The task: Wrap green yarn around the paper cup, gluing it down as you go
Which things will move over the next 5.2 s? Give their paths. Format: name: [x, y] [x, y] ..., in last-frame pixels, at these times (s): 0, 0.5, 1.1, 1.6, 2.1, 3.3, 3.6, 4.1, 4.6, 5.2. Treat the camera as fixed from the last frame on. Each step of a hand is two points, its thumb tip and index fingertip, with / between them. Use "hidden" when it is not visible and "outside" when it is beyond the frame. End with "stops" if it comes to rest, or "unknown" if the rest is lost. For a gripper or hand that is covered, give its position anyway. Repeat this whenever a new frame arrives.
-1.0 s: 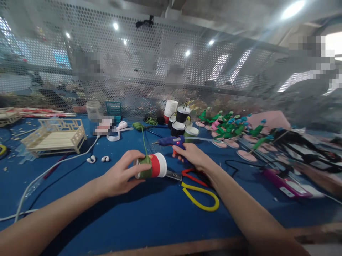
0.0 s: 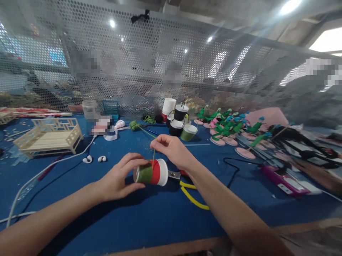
red and white paper cup with green wrapping: [152, 173] [154, 176] [155, 175] [150, 173] [151, 173] [153, 180] [151, 175] [149, 167] [144, 159] [143, 159]
blue hot glue gun: hidden hidden hidden [180, 156] [180, 156] [180, 156] [180, 156] [171, 140] [174, 144] [171, 150]
left hand: [143, 182]/[149, 163] [145, 188]/[150, 169] [141, 180]/[153, 176] [146, 178]/[143, 164] [146, 181]/[144, 164] [147, 191]/[152, 170] [144, 185]/[148, 166] [141, 176]/[144, 160] [136, 166]/[141, 158] [136, 164]/[142, 157]
right hand: [150, 142]/[154, 148] [146, 147]/[152, 154] [143, 153]/[151, 159] [143, 154]/[152, 160] [145, 151]/[152, 157] [148, 148]/[153, 153] [172, 140]/[173, 143] [174, 150]/[173, 145] [165, 156]/[165, 159] [164, 161]/[170, 165]

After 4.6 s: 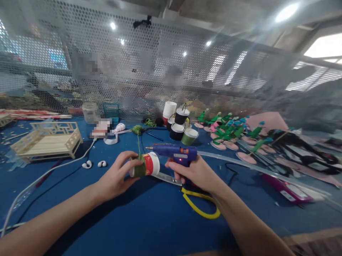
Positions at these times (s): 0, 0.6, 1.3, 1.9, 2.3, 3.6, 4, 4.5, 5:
blue hot glue gun: [179, 154] [176, 159] [176, 161] [176, 164] [175, 165] [177, 161] [178, 161] [177, 162] [175, 165]
left hand: [137, 172]/[143, 164] [138, 170]/[144, 163] [138, 170]/[142, 160] [139, 170]/[140, 156] [140, 171]/[139, 156] [139, 172]/[145, 165] [139, 172]/[143, 162] [139, 172]/[142, 159] [140, 170]/[139, 155]
right hand: [168, 163]/[168, 166] [167, 168]/[172, 172] [168, 170]/[174, 174] [167, 173]/[179, 180] [168, 173]/[180, 181] [169, 169]/[179, 177] [169, 170]/[177, 176] [169, 170]/[176, 178] [168, 173]/[173, 179]

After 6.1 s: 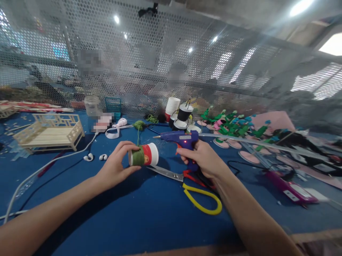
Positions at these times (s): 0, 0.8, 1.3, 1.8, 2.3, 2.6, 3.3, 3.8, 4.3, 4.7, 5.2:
red and white paper cup with green wrapping: [144, 155] [149, 165] [151, 165] [155, 171] [155, 170] [155, 170] [152, 168] [152, 171] [154, 174] [152, 169] [150, 166]
blue hot glue gun: [183, 139] hidden hidden hidden hidden [183, 150] [183, 150] [183, 150] [183, 150] [183, 150] [176, 142]
left hand: [139, 163]/[139, 150] [141, 170]/[148, 163] [145, 175]/[146, 156] [148, 182]/[150, 163] [145, 177]/[153, 170] [148, 184]/[150, 159] [146, 178]/[147, 158] [147, 181]/[148, 160] [149, 185]/[153, 165] [147, 180]/[150, 162] [144, 176]/[147, 160]

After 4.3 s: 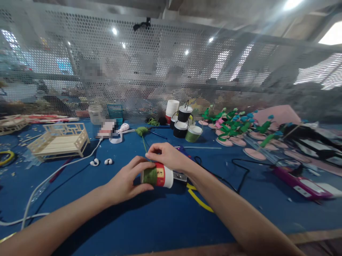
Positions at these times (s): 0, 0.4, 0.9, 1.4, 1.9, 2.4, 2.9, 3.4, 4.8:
red and white paper cup with green wrapping: [157, 175] [155, 171] [153, 168] [149, 162] [148, 162] [148, 161] [148, 163] [146, 160] [147, 163]
blue hot glue gun: [182, 151] [182, 151] [177, 143] [180, 148] [179, 153] [178, 155] [177, 158] [176, 161] [178, 158]
left hand: [153, 186]/[156, 166] [151, 181]/[153, 164] [148, 177]/[150, 162] [143, 171]/[147, 159] [141, 166]/[147, 159] [142, 168]/[148, 160] [144, 169]/[147, 156] [144, 168]/[144, 155] [145, 170]/[147, 157]
right hand: [146, 154]/[150, 158] [177, 139]/[179, 142] [180, 151]/[179, 146] [173, 159]/[174, 163] [173, 163]/[182, 170] [173, 164]/[183, 171] [174, 165]/[176, 170] [173, 168]/[174, 171] [175, 166]/[174, 165]

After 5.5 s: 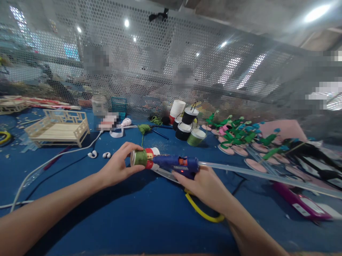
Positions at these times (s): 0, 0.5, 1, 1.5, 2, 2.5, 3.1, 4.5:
red and white paper cup with green wrapping: [145, 158] [149, 164] [146, 161] [145, 158] [149, 163] [148, 159] [149, 164] [152, 167]
blue hot glue gun: [180, 164] [182, 160] [182, 161] [180, 163] [181, 159] [185, 139] hidden hidden
left hand: [143, 165]/[144, 151] [142, 170]/[149, 162] [143, 167]/[146, 154] [143, 164]/[144, 152] [142, 170]/[149, 159] [141, 166]/[147, 157] [142, 170]/[149, 163] [145, 175]/[151, 163]
right hand: [175, 170]/[174, 171] [177, 165]/[175, 166] [176, 167]/[174, 168] [175, 169]/[173, 168] [174, 165]/[173, 165] [179, 142]/[182, 151] [155, 140]/[154, 154] [146, 147]/[150, 152]

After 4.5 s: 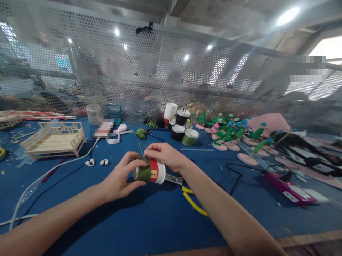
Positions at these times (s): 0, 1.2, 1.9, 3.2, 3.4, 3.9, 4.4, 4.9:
red and white paper cup with green wrapping: [150, 171] [152, 173] [154, 175] [151, 170] [151, 171] [155, 178] [154, 175] [152, 173]
blue hot glue gun: hidden hidden hidden [180, 156] [180, 156] [180, 156] [180, 156] [175, 149]
left hand: [143, 179]/[148, 166] [147, 180]/[149, 164] [147, 185]/[151, 171] [147, 178]/[145, 160] [146, 178]/[145, 162] [147, 188]/[155, 167] [144, 184]/[152, 168] [142, 182]/[151, 168]
right hand: [142, 152]/[146, 157] [150, 142]/[155, 149] [143, 150]/[152, 157] [144, 152]/[152, 157] [143, 153]/[151, 158] [140, 157]/[148, 161] [177, 127]/[176, 134] [178, 157]/[177, 152]

